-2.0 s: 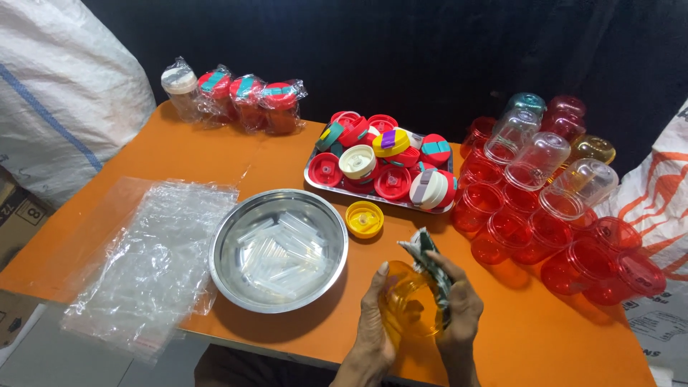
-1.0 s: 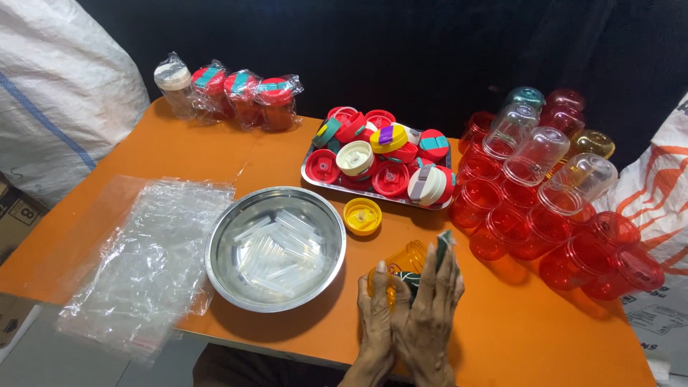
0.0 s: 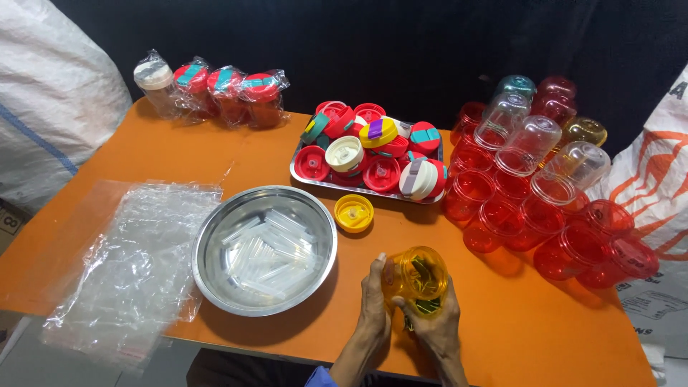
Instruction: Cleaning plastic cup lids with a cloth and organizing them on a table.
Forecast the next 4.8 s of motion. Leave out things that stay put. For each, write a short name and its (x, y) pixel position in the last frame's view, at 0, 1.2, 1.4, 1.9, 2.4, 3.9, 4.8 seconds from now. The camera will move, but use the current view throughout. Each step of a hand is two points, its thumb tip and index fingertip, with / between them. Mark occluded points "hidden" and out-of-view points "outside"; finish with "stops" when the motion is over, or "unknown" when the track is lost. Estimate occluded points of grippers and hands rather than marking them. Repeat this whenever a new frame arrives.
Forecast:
transparent amber plastic cup: (415, 275) (434, 253) stops
green and white patterned cloth: (426, 301) (446, 273) (448, 274) (451, 295) (453, 301) (404, 321) (375, 279)
yellow lid with purple flip tab: (354, 213) (354, 213) (354, 213) (353, 213) (361, 224) (376, 295) (362, 299)
left hand: (378, 257)/(389, 264) (403, 273)/(398, 249) (391, 264)/(383, 249) (374, 242)/(356, 220) (369, 243)/(367, 233) (352, 274)/(377, 268) (346, 268)/(374, 271)
right hand: (396, 299)/(429, 261) (409, 270)/(458, 246) (414, 272)/(462, 251) (431, 293)/(476, 273) (444, 292)/(479, 283) (402, 306)/(406, 300) (383, 299)/(381, 275)

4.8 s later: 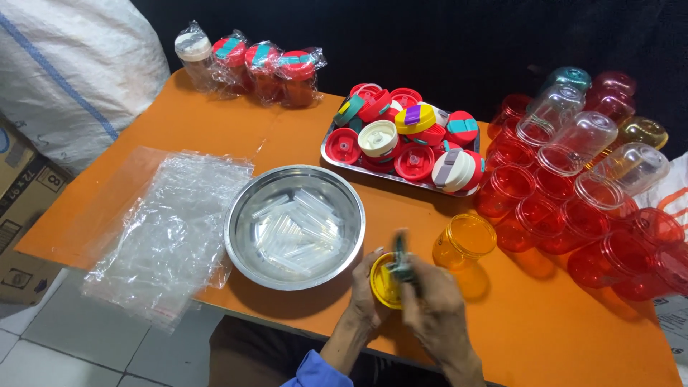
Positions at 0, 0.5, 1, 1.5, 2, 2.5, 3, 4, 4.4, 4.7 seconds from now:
green and white patterned cloth: (402, 263) (375, 274) (401, 300) (377, 278) (405, 270) (389, 291) (396, 258) (401, 267) (410, 271) (427, 264)
left hand: (373, 250)/(401, 256) (381, 251)/(395, 260) (377, 250)/(397, 259) (374, 250)/(389, 256) (376, 253)/(397, 254) (370, 252)/(384, 260) (375, 250)/(392, 255) (375, 251)/(396, 254) (367, 248)/(384, 255) (381, 253)/(393, 253)
right hand: (408, 284)/(410, 261) (377, 291)/(374, 273) (410, 287)/(417, 286) (377, 294)/(383, 279) (411, 263)/(411, 268) (392, 304)/(396, 291) (412, 279)/(404, 255) (411, 271)/(410, 264) (417, 289)/(420, 264) (434, 276)/(441, 267)

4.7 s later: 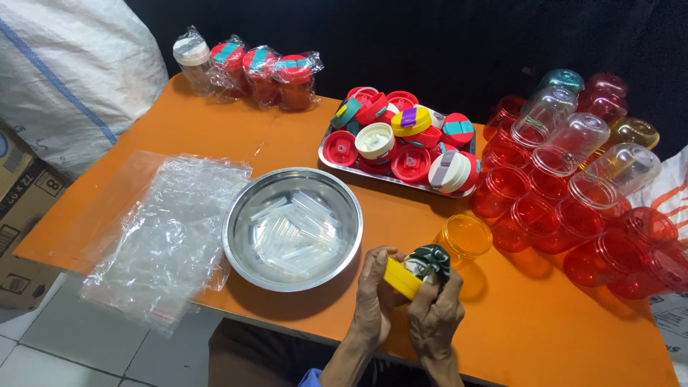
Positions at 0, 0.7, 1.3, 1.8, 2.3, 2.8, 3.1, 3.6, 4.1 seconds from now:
green and white patterned cloth: (428, 264) (440, 243) (391, 262) (393, 259) (417, 264) (375, 276) (417, 264) (425, 264) (386, 256)
yellow lid with purple flip tab: (402, 278) (408, 280) (390, 283) (391, 279) (398, 285) (382, 251) (392, 274) (392, 267) (397, 290)
left hand: (382, 254)/(393, 254) (400, 290)/(394, 274) (404, 294)/(391, 261) (401, 293)/(383, 252) (380, 282)/(385, 269) (359, 264)/(372, 257) (374, 269)/(391, 259) (378, 276)/(378, 269) (391, 279)/(390, 255)
right hand: (434, 276)/(441, 268) (446, 254)/(441, 250) (416, 291)/(398, 265) (413, 293)/(399, 261) (417, 276)/(410, 253) (387, 304)/(388, 275) (415, 290)/(419, 260) (412, 286)/(417, 269) (411, 281)/(387, 247)

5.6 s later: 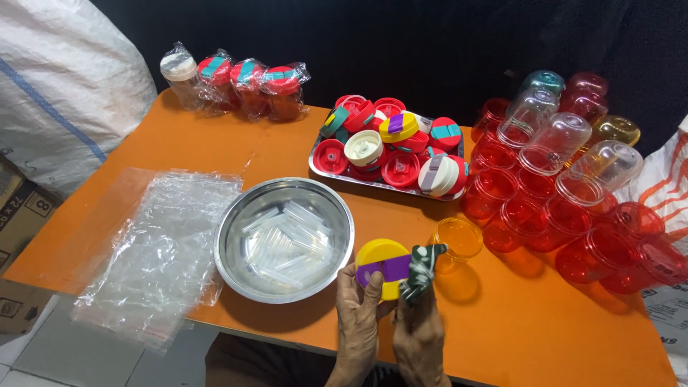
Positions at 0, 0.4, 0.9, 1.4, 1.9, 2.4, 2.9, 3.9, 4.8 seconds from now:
green and white patterned cloth: (420, 272) (390, 263) (417, 285) (473, 308) (499, 301) stops
left hand: (377, 272)/(369, 262) (382, 284)/(383, 278) (397, 304)/(396, 291) (378, 308)/(391, 296) (387, 308)/(374, 268) (391, 304)/(365, 261) (389, 302)/(364, 263) (383, 306)/(365, 274) (308, 279)/(305, 246)
right hand: (402, 303)/(409, 278) (391, 295)/(390, 256) (412, 289)/(412, 310) (480, 306)/(489, 302) (509, 297)/(533, 292) (494, 298)/(526, 289) (496, 297)/(524, 290) (448, 297)/(448, 286) (318, 239)/(321, 245)

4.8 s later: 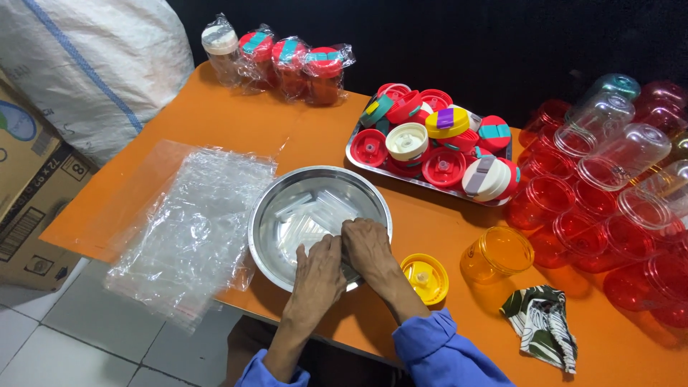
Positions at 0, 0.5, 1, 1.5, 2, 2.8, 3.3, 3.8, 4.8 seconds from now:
short clear plastic straw: hidden hidden hidden (398, 219) (447, 238) (443, 267) (435, 270) stops
left hand: (340, 273)/(339, 239) (343, 266)/(344, 230) (340, 255)/(341, 224) (395, 253)/(392, 222) (441, 265)/(434, 241) (440, 302)/(425, 262) (436, 302)/(417, 259) (434, 305)/(424, 270) (435, 302)/(423, 272)
right hand: (350, 233)/(354, 239) (348, 230)/(346, 229) (344, 230)/(344, 222) (393, 226)/(396, 201) (440, 248)/(434, 241) (441, 272)/(435, 262) (434, 276)/(431, 268) (431, 276)/(429, 266) (427, 275)/(432, 267)

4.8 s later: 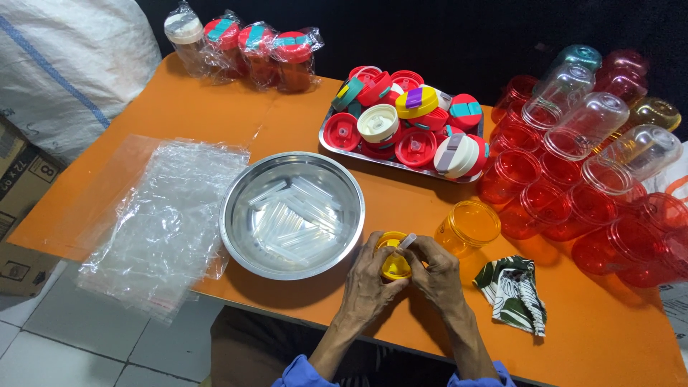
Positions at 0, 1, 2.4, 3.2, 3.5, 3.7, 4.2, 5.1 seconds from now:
green and white patterned cloth: (512, 292) (512, 292) (512, 292) (511, 281) (513, 290) (518, 298) (498, 308) (433, 294)
yellow lid with purple flip tab: (394, 256) (395, 257) (398, 258) (404, 269) (409, 282) (401, 285) (394, 288) (397, 294)
short clear plastic straw: (403, 245) (401, 246) (402, 246) (409, 248) (413, 254) (401, 250) (411, 257) (435, 266)
left hand: (408, 277)/(396, 248) (401, 279)/(394, 250) (407, 278)/(388, 238) (422, 296)/(390, 243) (420, 308)/(400, 254) (404, 301)/(393, 255) (382, 286)/(389, 261) (417, 321)/(387, 264)
right hand: (400, 252)/(404, 243) (395, 255)/(405, 236) (407, 273)/(421, 250) (501, 298)/(527, 279) (519, 304)/(521, 294) (520, 309)/(527, 305) (496, 310)/(531, 294) (447, 303)/(438, 279)

